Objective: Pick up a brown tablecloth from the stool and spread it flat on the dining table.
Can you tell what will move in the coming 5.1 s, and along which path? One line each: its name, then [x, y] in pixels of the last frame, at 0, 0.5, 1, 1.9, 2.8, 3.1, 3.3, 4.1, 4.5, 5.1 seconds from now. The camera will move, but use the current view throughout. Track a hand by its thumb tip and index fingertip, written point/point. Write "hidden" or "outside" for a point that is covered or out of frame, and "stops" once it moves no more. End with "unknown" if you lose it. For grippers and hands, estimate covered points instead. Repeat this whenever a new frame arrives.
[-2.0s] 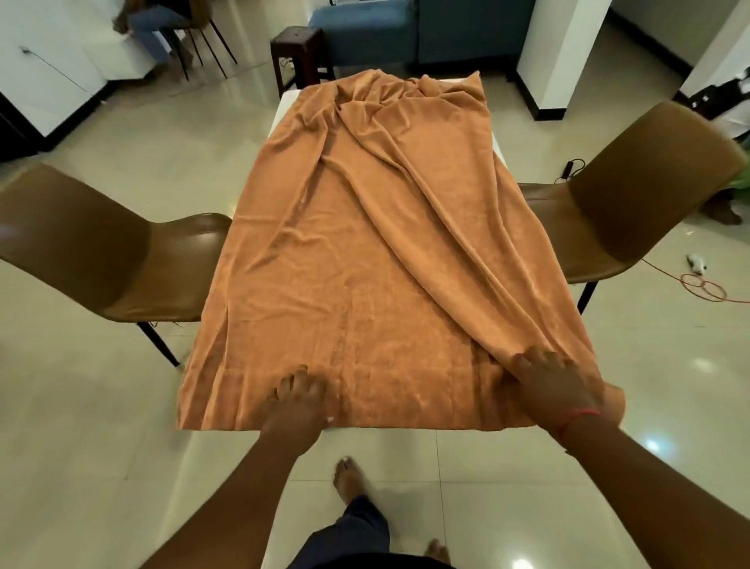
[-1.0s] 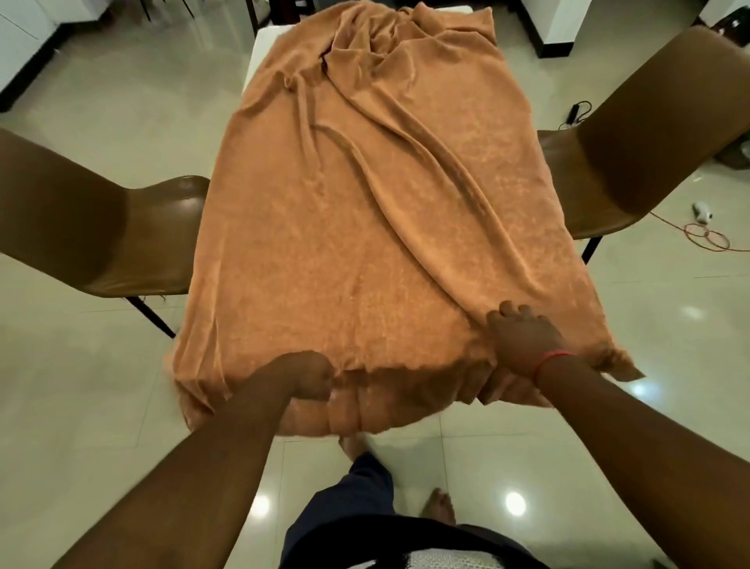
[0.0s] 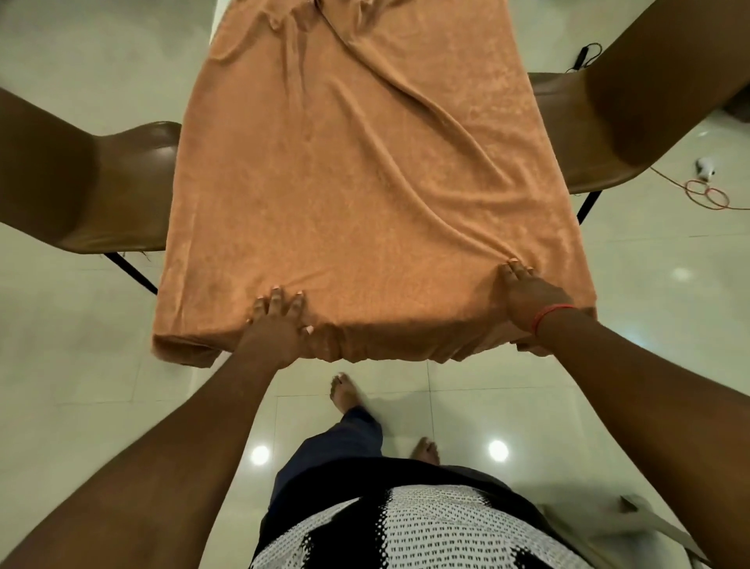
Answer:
orange-brown tablecloth: [369, 135] [368, 147] [369, 156] [369, 173] [370, 145] stops
left hand: [309, 326]/[297, 293] [283, 324]/[268, 297] [282, 331]/[269, 303] [283, 338]/[272, 314] [56, 309]/[40, 282] outside outside outside outside outside
right hand: [513, 297]/[506, 264] [478, 318]/[455, 276] [498, 319]/[482, 280] [522, 377]/[524, 301] [141, 282]/[144, 253] outside/[3, 257] outside outside outside outside

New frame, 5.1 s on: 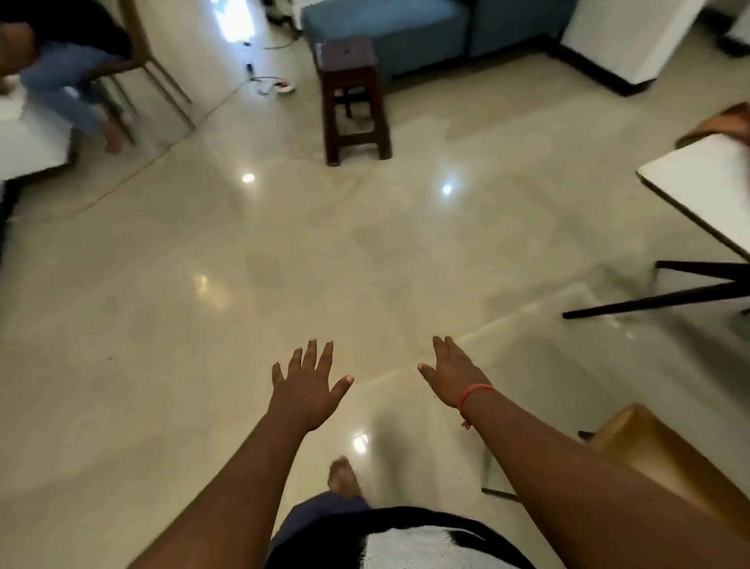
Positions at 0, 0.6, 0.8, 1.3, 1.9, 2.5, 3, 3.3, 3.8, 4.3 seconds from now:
orange-brown tablecloth: [724, 123] [724, 123] [724, 123] [724, 123] outside outside outside outside outside outside
left hand: [351, 374]/[330, 339] [489, 209]/[481, 191] [537, 160]/[531, 145] [598, 85]/[601, 74] [721, 60]/[718, 63] outside outside outside [736, 103]/outside [741, 100]/[740, 117]
right hand: [422, 362]/[437, 335] [537, 240]/[558, 234] [576, 191]/[596, 188] [646, 100]/[661, 103] outside outside outside outside [687, 142]/[704, 146] [675, 152]/[680, 150]

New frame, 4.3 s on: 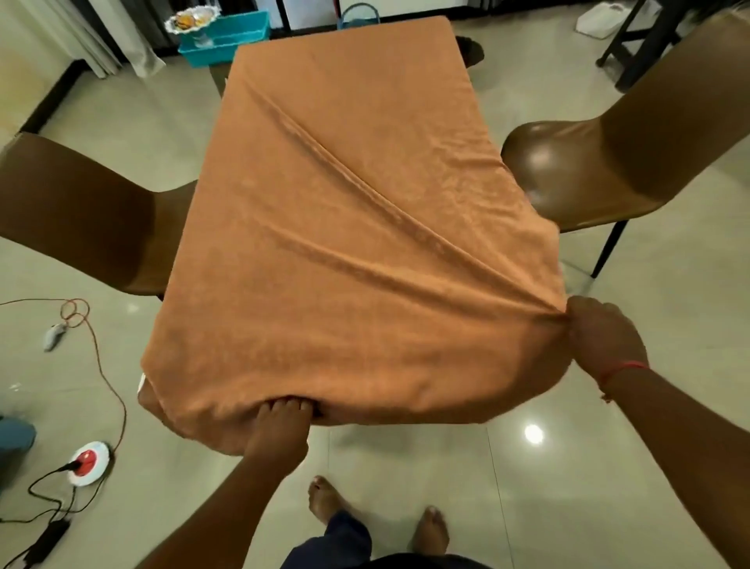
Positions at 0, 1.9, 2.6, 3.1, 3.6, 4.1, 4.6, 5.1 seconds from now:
orange-brown tablecloth: [357, 217] [351, 212] [359, 215] [356, 214] [343, 193] [329, 264] [337, 302] [341, 328]
left hand: [295, 430]/[313, 406] [303, 388]/[281, 372] [323, 398]/[302, 370] [321, 405]/[301, 370] [236, 410]/[231, 375] [208, 427]/[213, 385] [218, 523]/[210, 470] outside/[218, 546]
right hand: [580, 328]/[576, 326] [523, 353]/[525, 335] [630, 352]/[639, 363] [511, 375]/[516, 351] [515, 380]/[499, 342] [471, 410]/[458, 372] [542, 487]/[531, 437] outside/[574, 512]

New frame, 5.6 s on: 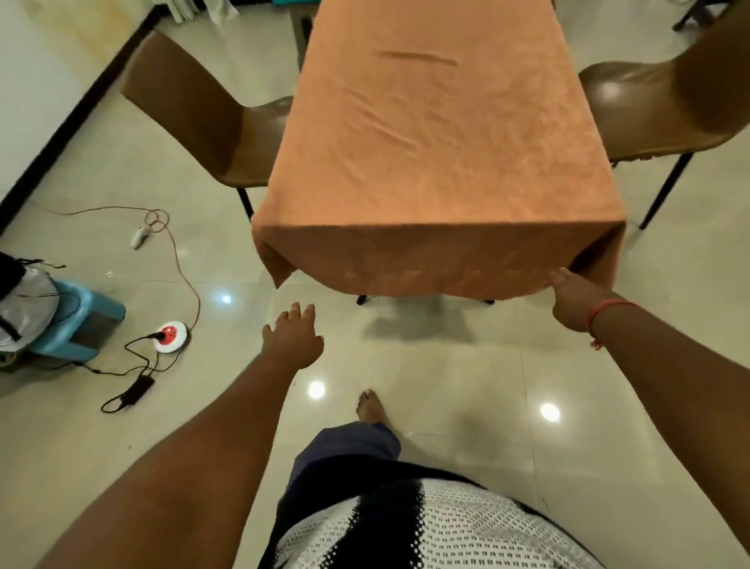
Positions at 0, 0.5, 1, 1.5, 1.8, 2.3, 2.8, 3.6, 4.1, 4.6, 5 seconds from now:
orange-brown tablecloth: [436, 111] [364, 86] [332, 73] [317, 74] [324, 72] [348, 61] [409, 57] [471, 55] [622, 9] outside outside
left hand: [321, 335]/[308, 304] [237, 218]/[232, 230] [253, 200]/[270, 216] [223, 243]/[230, 257] [233, 248]/[235, 250] [288, 204]/[298, 207] [356, 204]/[356, 192] [461, 213]/[446, 198] [605, 200]/[566, 191] [639, 199]/[590, 211] [633, 197]/[616, 201]
right hand: [567, 303]/[550, 270] [403, 219]/[401, 202] [348, 200]/[346, 188] [346, 199]/[346, 185] [342, 200]/[345, 187] [364, 204]/[368, 186] [490, 190]/[500, 170] [577, 215]/[576, 201] [644, 216]/[629, 199] [652, 214]/[631, 223] [659, 218]/[639, 220]

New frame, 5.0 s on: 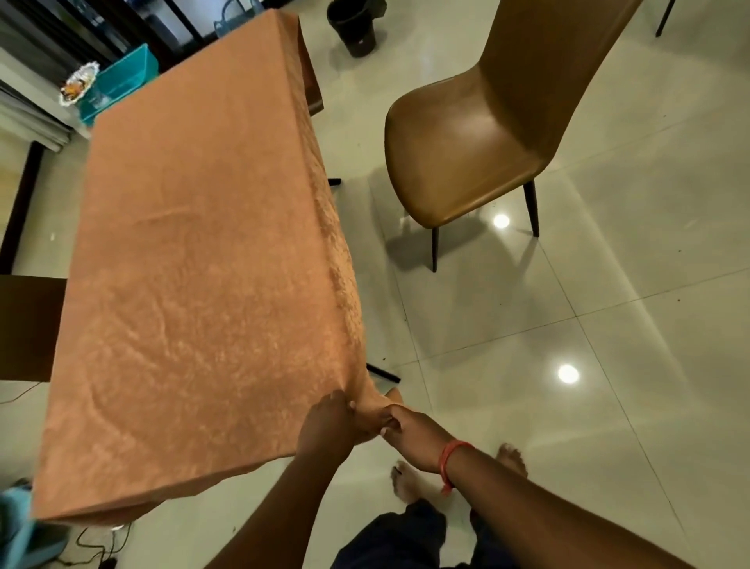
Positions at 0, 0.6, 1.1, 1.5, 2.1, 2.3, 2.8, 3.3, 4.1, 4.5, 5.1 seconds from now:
orange-brown tablecloth: [205, 258] [218, 261] [196, 250] [216, 277] [216, 277] [213, 201] [213, 185] [219, 182] [217, 175] [219, 172] [216, 188]
left hand: [354, 401]/[346, 401] [382, 398]/[378, 400] [341, 383]/[318, 370] [314, 295]/[303, 289] [285, 175]/[268, 167] [283, 137]/[267, 131] [272, 103]/[251, 101] [279, 95]/[260, 95] [287, 92]/[270, 89] [291, 92]/[274, 86] [293, 153]/[276, 155]
right hand: [383, 428]/[378, 415] [413, 420]/[406, 406] [415, 384]/[406, 373] [354, 274]/[351, 267] [306, 113]/[307, 111] [285, 83]/[283, 77] [256, 71]/[253, 62] [263, 68]/[259, 58] [273, 60]/[269, 50] [274, 56]/[274, 47] [311, 139]/[310, 134]

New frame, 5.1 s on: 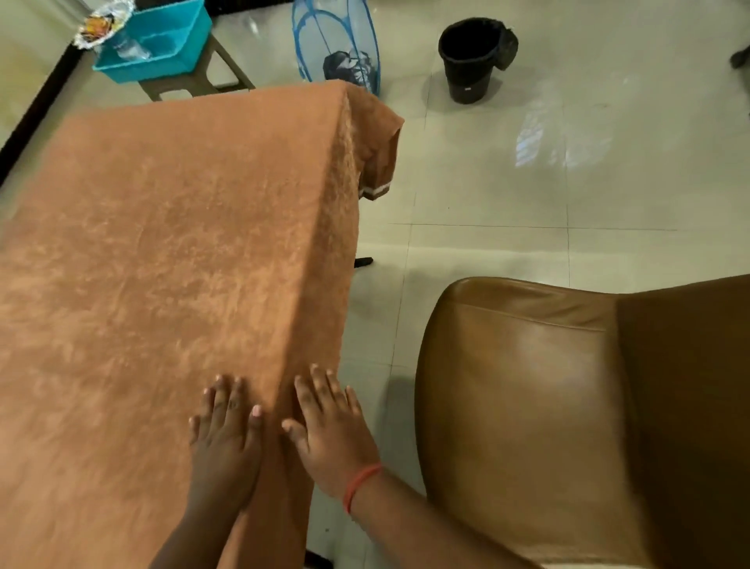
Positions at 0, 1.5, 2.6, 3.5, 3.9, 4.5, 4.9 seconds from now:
orange-brown tablecloth: [170, 311] [101, 441] stops
left hand: [255, 410]/[236, 381] outside outside outside outside outside outside
right hand: [287, 419]/[299, 376] outside outside outside outside outside outside

